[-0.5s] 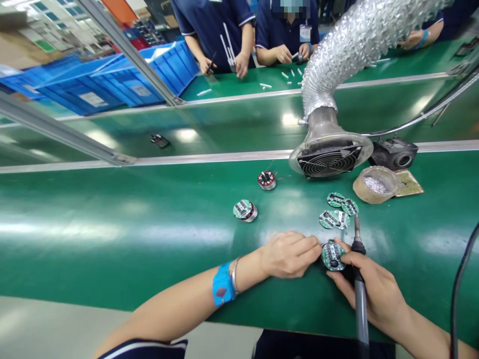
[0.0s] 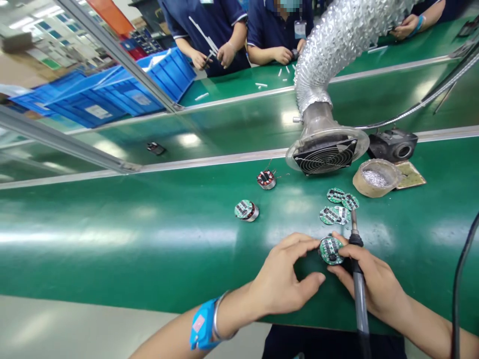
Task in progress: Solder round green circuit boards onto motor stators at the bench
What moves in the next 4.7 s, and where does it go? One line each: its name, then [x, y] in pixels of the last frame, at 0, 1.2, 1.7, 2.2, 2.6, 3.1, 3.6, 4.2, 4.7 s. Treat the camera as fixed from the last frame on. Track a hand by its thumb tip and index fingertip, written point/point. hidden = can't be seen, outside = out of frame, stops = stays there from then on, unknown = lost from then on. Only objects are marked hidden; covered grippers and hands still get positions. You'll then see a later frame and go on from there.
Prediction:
soldering iron: [358, 276] hidden hidden [369, 246] [353, 271] [356, 236] [359, 239] [411, 237] [407, 274]
stator with attached circuit board: [331, 250] [225, 196] [207, 173] [187, 149] stops
stator with attached circuit board: [245, 210] [258, 201] [252, 124] [196, 150] stops
copper-wound motor stator: [266, 179] [266, 179] [266, 179] [284, 215] [330, 254] [344, 253] [344, 253] [344, 253] [339, 254]
copper-wound motor stator: hidden hidden hidden hidden hidden [240, 113] [256, 150] [274, 194] [279, 202]
round green circuit board: [328, 215] [328, 215] [328, 215] [328, 215] [328, 215] [328, 215] [333, 212] [351, 220] [348, 251]
left hand: [329, 283]/[332, 247] [201, 184]/[251, 199] [265, 130]/[256, 129] [294, 226]/[280, 209] [326, 239]/[313, 239] [301, 218]/[302, 217] [241, 150]/[233, 137] [268, 200]/[279, 190] [326, 263]/[328, 218]

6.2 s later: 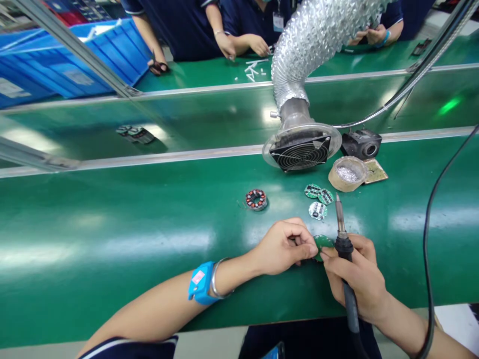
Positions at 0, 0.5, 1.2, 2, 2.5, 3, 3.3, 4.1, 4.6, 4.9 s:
soldering iron: [347, 282] [387, 323] [378, 319] [388, 321] [394, 284] [353, 280] [383, 290] [351, 275] [348, 268] [348, 284]
left hand: [321, 254]/[314, 255] [315, 251]/[314, 255] [316, 250]/[316, 252] [316, 248]/[315, 252] [314, 249]/[314, 250] [311, 254]/[311, 259] [311, 253]/[312, 257] [297, 244]/[299, 244] [324, 267]/[317, 264] [316, 253]/[310, 257]
right hand: [331, 254]/[324, 265] [377, 311]/[358, 291] [369, 304]/[352, 292] [374, 298]/[359, 286] [365, 264]/[355, 248] [328, 258]/[325, 255] [361, 265]/[345, 252] [331, 257]/[320, 245] [326, 251]/[312, 242] [331, 261]/[313, 252]

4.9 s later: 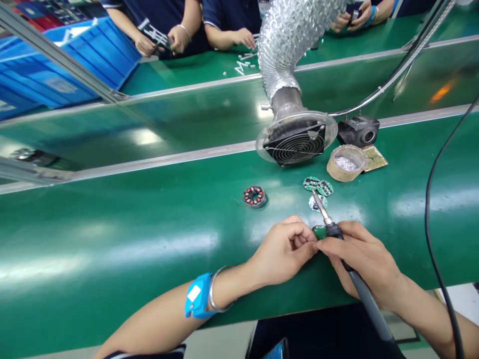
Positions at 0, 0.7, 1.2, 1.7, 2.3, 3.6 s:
soldering iron: [352, 273] [384, 313] [379, 321] [369, 274] [360, 250] [392, 264]
left hand: [318, 245]/[313, 249] [314, 246]/[317, 250] [314, 246]/[317, 254] [313, 247]/[317, 250] [327, 238]/[319, 240] [312, 239]/[313, 241]
right hand: [333, 252]/[315, 244] [369, 294]/[352, 281] [369, 298]/[350, 288] [343, 254]/[333, 247] [335, 245]/[326, 224] [378, 263]/[357, 255]

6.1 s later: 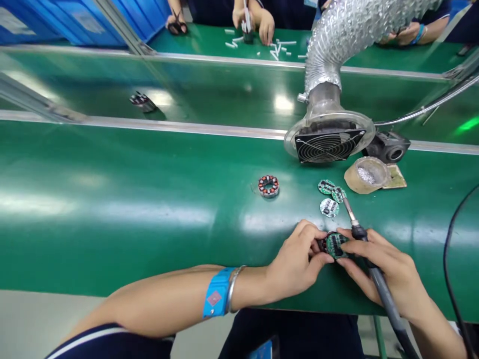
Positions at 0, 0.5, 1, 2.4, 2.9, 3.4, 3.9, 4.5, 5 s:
soldering iron: [375, 274] [378, 267] [375, 273] [359, 275] [353, 278] [362, 278] [363, 278] [366, 269] [352, 250]
copper-wound motor stator: [328, 245] [330, 247] [331, 248] [331, 255] [335, 256] [333, 248] [333, 245] [323, 243] [310, 257]
copper-wound motor stator: [268, 185] [268, 185] [268, 185] [268, 185] [268, 185] [268, 185] [268, 185] [268, 185] [319, 226]
round green circuit board: [336, 244] [338, 248] [337, 249] [338, 253] [342, 255] [337, 249] [338, 248] [329, 246] [311, 257]
left hand: [329, 257]/[326, 242] [331, 255]/[330, 244] [332, 256]/[330, 245] [337, 261]/[343, 243] [347, 269]/[350, 241] [331, 257]/[332, 232] [318, 253]/[329, 244] [266, 197]/[263, 165] [314, 235]/[329, 218]
right hand: [347, 257]/[341, 250] [345, 260]/[343, 248] [351, 257]/[340, 253] [338, 264]/[347, 248] [340, 265]/[342, 244] [334, 263]/[346, 248] [335, 259]/[343, 247] [335, 261]/[344, 247] [327, 240]/[332, 221]

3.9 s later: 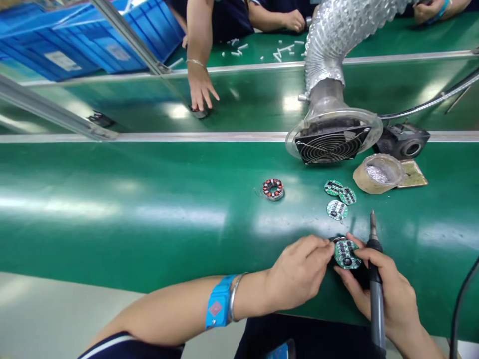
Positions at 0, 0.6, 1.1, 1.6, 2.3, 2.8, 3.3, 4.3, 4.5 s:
soldering iron: [376, 287] [380, 279] [362, 256] [372, 255] [388, 231] [396, 259] [371, 259] [401, 278] [435, 299]
copper-wound motor stator: [342, 250] [330, 248] [319, 264] stops
copper-wound motor stator: [273, 189] [273, 189] [326, 230] [342, 238] [340, 239] [340, 239] [337, 238] [340, 237] [342, 237]
round green circuit board: [347, 253] [337, 251] [319, 265] stops
round green circuit board: [338, 210] [338, 210] [338, 210] [338, 210] [350, 205] [357, 233] [343, 237] stops
left hand: [325, 259]/[337, 249] [271, 200]/[267, 169] [320, 239]/[335, 221] [314, 221]/[304, 223] [333, 222]/[334, 207] [328, 227]/[335, 225] [337, 239]/[328, 234] [332, 238]/[335, 243] [335, 238]/[336, 243]
right hand: [345, 265]/[353, 253] [345, 268]/[353, 253] [335, 245]/[339, 225] [348, 251]/[347, 233] [359, 209]/[357, 207] [358, 244]/[357, 229] [350, 248]/[339, 232] [373, 252]/[358, 233] [404, 277]/[402, 247]

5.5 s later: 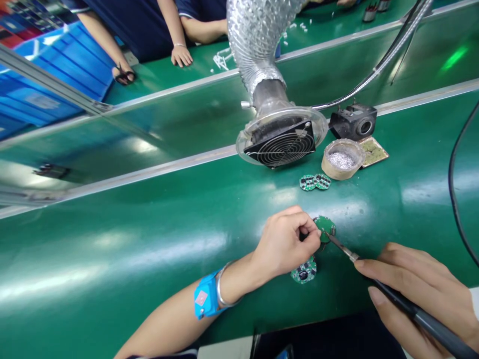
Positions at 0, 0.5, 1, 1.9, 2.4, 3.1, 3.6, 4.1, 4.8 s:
soldering iron: [394, 297] [363, 251] [358, 252] [395, 274] [410, 285] [429, 292] [365, 250] [361, 247] [347, 248]
left hand: [315, 233]/[314, 239] [311, 233]/[312, 236] [313, 240]/[312, 241] [313, 242]/[316, 247] [316, 243]/[319, 248] [314, 244]/[318, 250] [308, 254]/[303, 253] [317, 231]/[314, 233] [309, 231]/[306, 235]
right hand: [381, 283]/[360, 272] [337, 239]/[324, 231] [332, 238]/[320, 229] [365, 253]/[342, 238] [387, 279]/[367, 264] [398, 273]/[377, 262] [334, 238]/[325, 234] [335, 238]/[322, 228] [333, 229]/[309, 223]

